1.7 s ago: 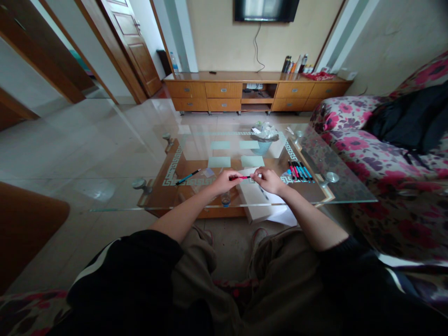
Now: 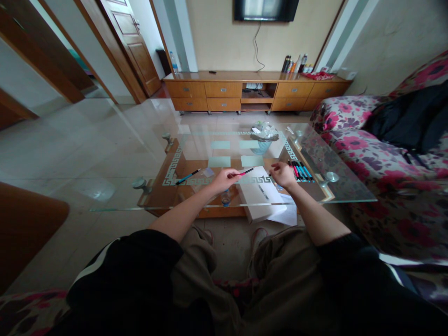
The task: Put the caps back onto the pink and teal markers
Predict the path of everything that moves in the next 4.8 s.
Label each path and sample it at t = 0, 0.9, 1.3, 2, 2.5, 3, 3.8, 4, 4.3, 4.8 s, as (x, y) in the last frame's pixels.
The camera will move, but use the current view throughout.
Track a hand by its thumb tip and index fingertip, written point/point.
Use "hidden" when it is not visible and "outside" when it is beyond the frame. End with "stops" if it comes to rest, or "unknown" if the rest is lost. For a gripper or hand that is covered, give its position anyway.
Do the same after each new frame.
black cap of pink marker: (271, 173) (263, 165) (260, 166) (256, 170) (254, 173) (254, 174) (253, 176) (254, 172) (271, 168) (265, 176)
right hand: (272, 170)/(272, 167) (265, 164)/(264, 165) (263, 164)/(261, 165) (259, 169)/(257, 169) (253, 176)/(252, 174) (253, 176)/(252, 179) (249, 179)/(249, 180) (253, 170)/(252, 174) (266, 168)/(266, 167) (264, 178)/(262, 176)

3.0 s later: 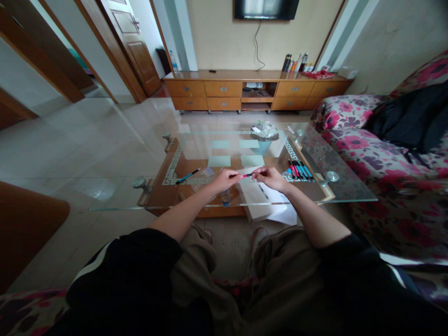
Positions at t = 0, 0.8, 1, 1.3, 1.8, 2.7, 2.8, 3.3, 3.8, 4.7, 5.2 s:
black cap of pink marker: (254, 174) (253, 175) (254, 172) (271, 168) (265, 175) (257, 172) (256, 173) (255, 175) (254, 175) (254, 177) (252, 178)
right hand: (252, 176)/(252, 178) (249, 179)/(249, 179) (253, 170)/(252, 174) (266, 168)/(266, 167) (264, 178)/(262, 176) (252, 174)/(252, 172) (251, 175)/(251, 173) (250, 178)/(250, 177) (250, 177)/(250, 176) (251, 176)/(253, 182) (249, 176)/(251, 185)

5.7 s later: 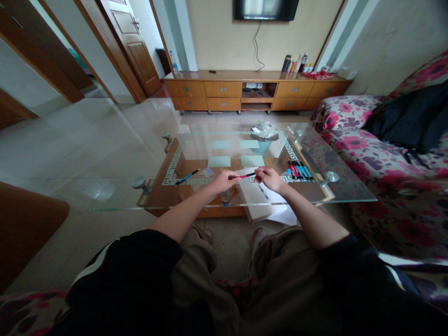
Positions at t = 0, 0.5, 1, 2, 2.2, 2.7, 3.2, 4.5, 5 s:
pink marker: (244, 175) (245, 172) (243, 171) (241, 171) (242, 171) (248, 173) (248, 167) (289, 167) (287, 165)
black cap of pink marker: (255, 173) (255, 168) (253, 168) (251, 169) (251, 169) (256, 166) (251, 157) (287, 163) (285, 161)
black cap of teal marker: (196, 171) (196, 171) (196, 171) (196, 171) (196, 171) (196, 171) (196, 171) (196, 171) (214, 174)
left hand: (242, 179)/(242, 181) (240, 175)/(241, 174) (239, 176)/(239, 176) (238, 176)/(235, 178) (238, 177)/(235, 179) (245, 185)/(245, 181) (248, 185)/(247, 178) (224, 172)/(226, 171) (197, 172)/(194, 167)
right hand: (254, 170)/(257, 179) (258, 166)/(259, 175) (255, 167)/(256, 171) (253, 170)/(252, 172) (253, 169)/(252, 172) (258, 162)/(258, 165) (243, 178)/(247, 179) (289, 176)/(295, 174) (287, 162)/(287, 169)

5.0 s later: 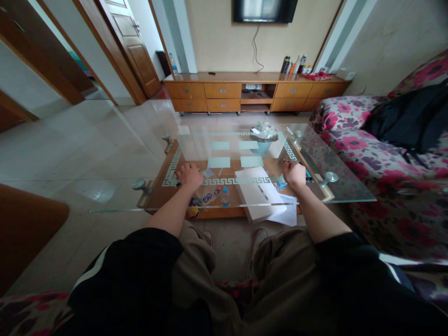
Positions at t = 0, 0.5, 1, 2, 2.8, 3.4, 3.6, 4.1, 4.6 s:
teal marker: (183, 179) (215, 166) (239, 179) stops
black cap of teal marker: (212, 174) (229, 177) (247, 179) (248, 179) (249, 179) (250, 177) (252, 177) (252, 177) (261, 174)
left hand: (197, 173)/(194, 168) (219, 167)/(219, 167) (240, 182)/(242, 180) stops
right hand: (286, 162)/(287, 169) (269, 168)/(266, 167) (247, 174)/(248, 185) (246, 177)/(248, 183) (248, 177)/(250, 183) (248, 178)/(248, 178) (249, 174)/(251, 181) (250, 178)/(250, 179) (256, 176)/(257, 176)

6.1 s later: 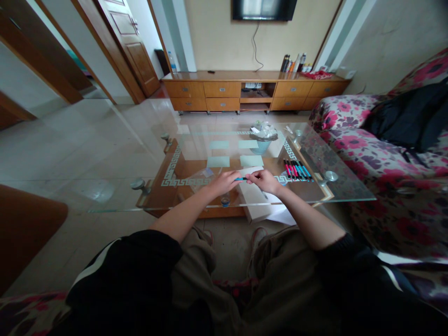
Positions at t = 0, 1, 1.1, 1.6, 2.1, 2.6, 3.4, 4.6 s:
black cap of teal marker: (249, 178) (249, 178) (249, 178) (250, 177) (254, 173) (263, 165) (272, 172) (248, 180)
right hand: (246, 176)/(248, 184) (245, 178)/(249, 183) (245, 179)/(249, 183) (246, 179)/(247, 181) (247, 178)/(249, 174) (260, 166)/(265, 160) (271, 174)/(270, 169) (244, 178)/(247, 185)

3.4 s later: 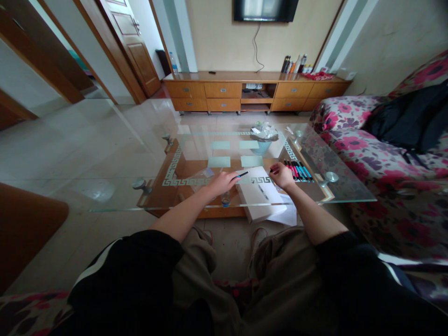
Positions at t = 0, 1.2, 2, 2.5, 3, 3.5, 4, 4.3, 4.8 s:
black cap of teal marker: (273, 172) (249, 180) (250, 179) (251, 178) (251, 176) (252, 175) (250, 173) (250, 170) (262, 168)
right hand: (272, 174)/(271, 170) (245, 178)/(248, 185) (245, 181)/(247, 183) (248, 177)/(250, 179) (247, 181)/(249, 175) (248, 178)/(250, 176) (249, 174)/(250, 172) (252, 169)/(253, 166) (263, 167)/(264, 164)

